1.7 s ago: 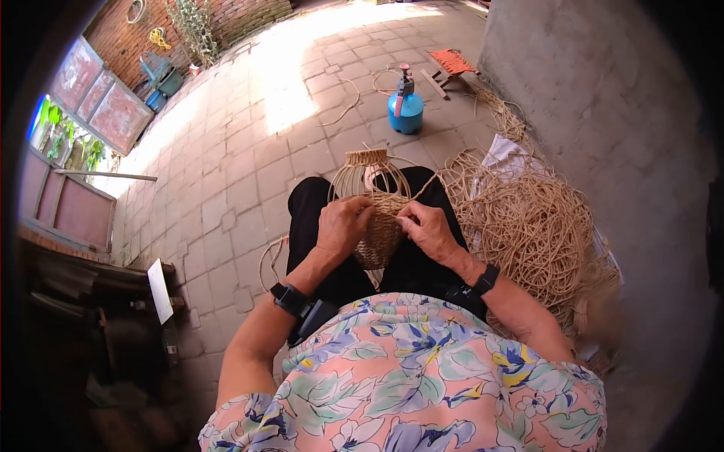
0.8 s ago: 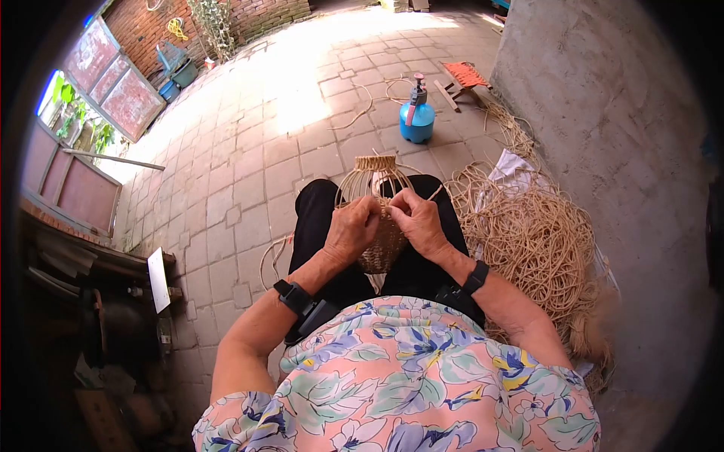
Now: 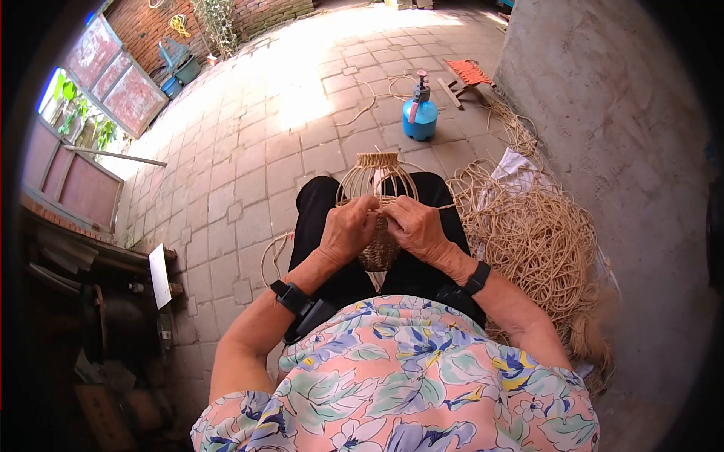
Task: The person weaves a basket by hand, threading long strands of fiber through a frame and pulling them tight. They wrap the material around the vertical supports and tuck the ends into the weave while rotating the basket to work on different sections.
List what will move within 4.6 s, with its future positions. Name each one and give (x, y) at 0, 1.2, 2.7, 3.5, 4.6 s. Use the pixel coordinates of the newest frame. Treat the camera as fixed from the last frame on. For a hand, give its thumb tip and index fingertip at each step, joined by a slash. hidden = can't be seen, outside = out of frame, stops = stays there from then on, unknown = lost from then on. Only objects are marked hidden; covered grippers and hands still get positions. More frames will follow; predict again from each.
half-woven wicker basket: (378, 210) (378, 212) (378, 206) (373, 187) (369, 216)
short fiber weaving strand: (443, 208) (450, 202) (351, 126) (381, 142) (408, 227)
left hand: (374, 214)/(375, 209) (364, 218)/(356, 216) (347, 159)/(348, 160) (356, 146)/(359, 156) (338, 212)/(340, 210)
right hand: (391, 218)/(390, 212) (407, 210)/(409, 207) (413, 159)/(415, 161) (406, 141)/(410, 130) (389, 178)/(391, 183)

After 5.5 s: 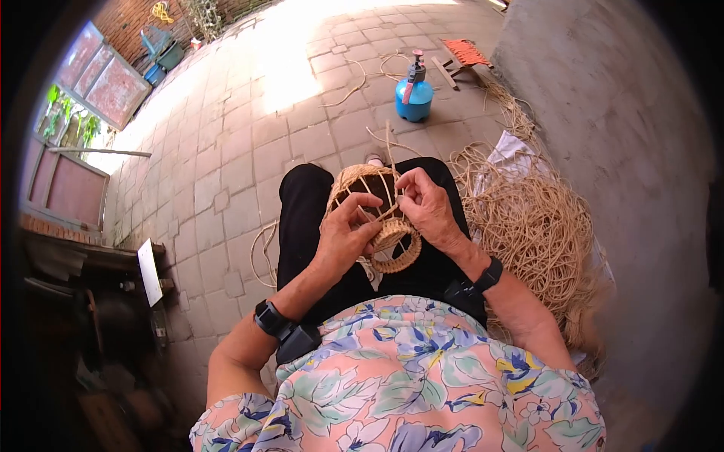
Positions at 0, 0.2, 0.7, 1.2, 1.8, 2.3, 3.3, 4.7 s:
half-woven wicker basket: (371, 209) (365, 191) (372, 194) (383, 198) (379, 199) (375, 196) (357, 197) (412, 221)
short fiber weaving strand: (393, 169) (413, 168) (416, 184) (433, 189) (434, 192) (434, 189) (427, 189) (422, 191)
long twisted fiber strand: hidden hidden hidden hidden (495, 275) (557, 261) (448, 263) (504, 204)
left hand: (379, 226)/(379, 208) (381, 237)/(381, 223) (382, 242)/(390, 231) (381, 225)/(389, 210) (377, 227)/(387, 212) (374, 227)/(383, 212) (366, 229)/(373, 216) (463, 227)/(471, 196)
right hand: (402, 197)/(401, 185) (410, 211)/(414, 202) (412, 227)/(414, 218) (497, 268)/(496, 271) (496, 280)/(497, 277) (546, 270)/(557, 264) (452, 269)/(448, 267) (505, 223)/(511, 227)

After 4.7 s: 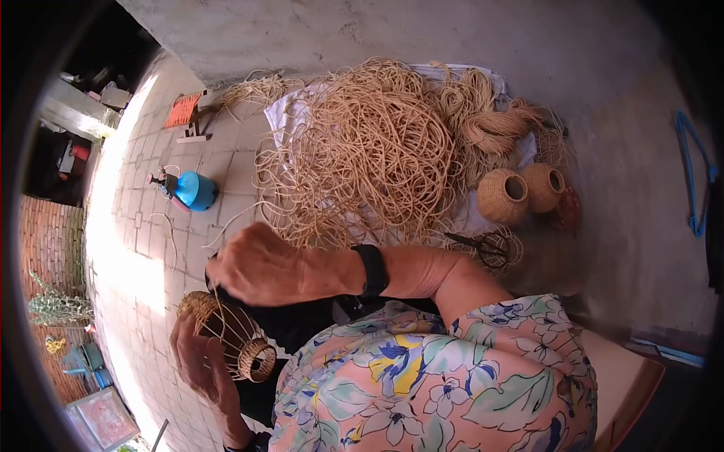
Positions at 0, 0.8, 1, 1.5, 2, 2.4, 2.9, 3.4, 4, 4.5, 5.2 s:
half-woven wicker basket: (226, 334) (207, 367) (207, 367) (207, 367) (207, 367) (207, 367) (207, 367) (207, 367) (207, 367) (207, 367) (202, 364)
short fiber weaving strand: (219, 311) (219, 311) (219, 311) (219, 311) (219, 311) (219, 311) (219, 311) (219, 311) (219, 311) (218, 321) (215, 334)
long twisted fiber strand: (210, 282) (178, 358) (193, 322) (118, 316) (139, 340) (174, 342) (170, 341) (173, 367) (163, 248) (172, 333) (210, 297)
left hand: (211, 341)/(192, 318) outside outside outside (143, 373)/(149, 346) (149, 428)/(158, 429) (144, 441)/(148, 436) outside/(159, 451) (90, 367)/(89, 353) (195, 335)/(195, 335) (219, 365)/(208, 358)
right hand: (232, 282)/(240, 276) (259, 116)/(260, 110) (251, 76)/(262, 64) unknown

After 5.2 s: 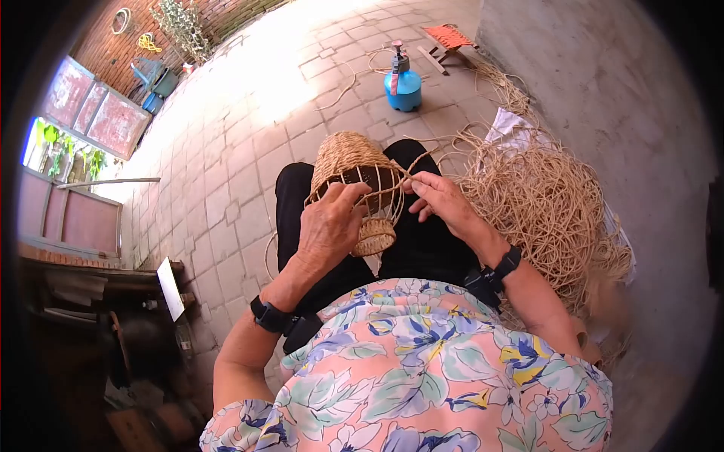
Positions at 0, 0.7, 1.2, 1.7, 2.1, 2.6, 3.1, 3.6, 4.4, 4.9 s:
half-woven wicker basket: (355, 189) (364, 203) (371, 198) (374, 201) (375, 200) (368, 199) (356, 201) (325, 212) (339, 214) (339, 218)
short fiber weaving strand: (390, 188) (369, 154) (392, 167) (400, 148) (397, 143) (394, 153) hidden hidden hidden hidden
long twisted fiber strand: (416, 164) (393, 176) (419, 206) (409, 220) (400, 205) (395, 195) (381, 195) (328, 182) (349, 205) (335, 194)
left hand: (362, 207)/(364, 192) (356, 198)/(363, 183) (349, 188)/(353, 164) (390, 203)/(414, 183) (397, 187)/(421, 173) (359, 200)/(382, 167) (364, 189)/(386, 163) (318, 186)/(310, 154) (337, 203)/(349, 175) (335, 203)/(352, 174)
right hand: (415, 183)/(404, 188) (398, 162)/(389, 175) (429, 216)/(431, 218) (407, 218)/(406, 214) (404, 210)/(406, 206) (407, 198)/(411, 198) (388, 199)/(394, 194) (339, 186)/(335, 183) (362, 202)/(355, 198) (347, 212)/(345, 207)

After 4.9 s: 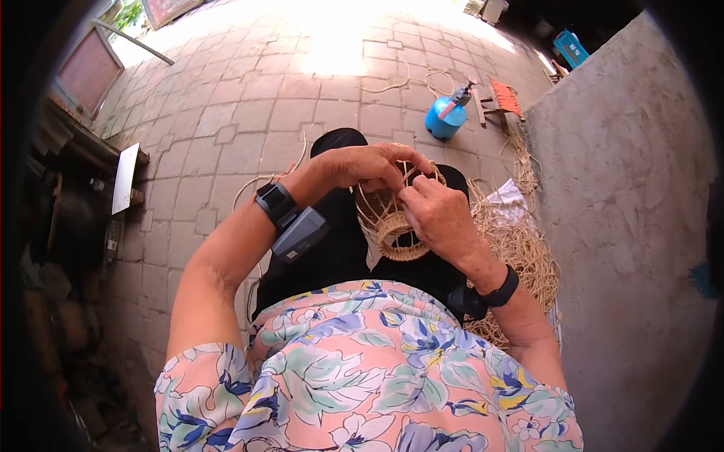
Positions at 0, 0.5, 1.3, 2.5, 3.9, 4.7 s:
half-woven wicker basket: (398, 207) (394, 213) (411, 199) (406, 200) (428, 204) (432, 207)
long twisted fiber strand: (405, 183) (408, 180) (454, 229) (372, 197) (468, 253) (460, 255)
left hand: (403, 191)/(427, 175) (405, 189)/(431, 177) (396, 179)/(393, 195) (329, 180)/(324, 174) (427, 190)/(436, 184) (435, 179)/(451, 174)
right hand: (408, 206)/(410, 200) (408, 207)/(408, 202) (455, 183)/(454, 180) (427, 184)/(425, 178) (471, 189)/(463, 185) (468, 211)/(469, 210)

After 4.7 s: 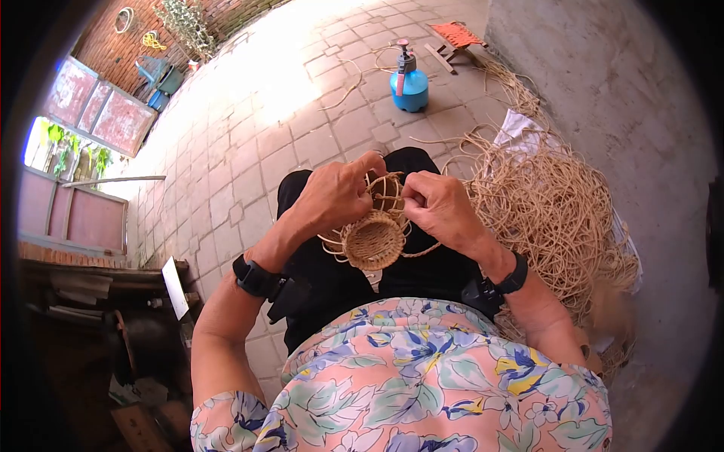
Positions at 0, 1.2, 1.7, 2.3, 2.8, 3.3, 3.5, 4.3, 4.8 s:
half-woven wicker basket: (369, 218) (355, 225) stops
long twisted fiber strand: (423, 251) (419, 252) (417, 254) (413, 256) (415, 256) (418, 256) (422, 256) (402, 262) (416, 257)
left hand: (360, 188)/(374, 172) (356, 201)/(360, 193) (342, 218)/(345, 190) (338, 218)/(340, 188) (336, 215)/(340, 182) (344, 215)/(356, 183) (348, 211)/(366, 181) (330, 215)/(344, 223) (327, 219)/(327, 211)
right hand: (409, 200)/(411, 199) (342, 185)/(346, 185) (367, 200)/(365, 200) (384, 205)/(376, 200) (364, 205)/(358, 203) (357, 217)/(350, 213) (368, 215)/(362, 212) (321, 194)/(322, 193) (347, 223)/(346, 219)

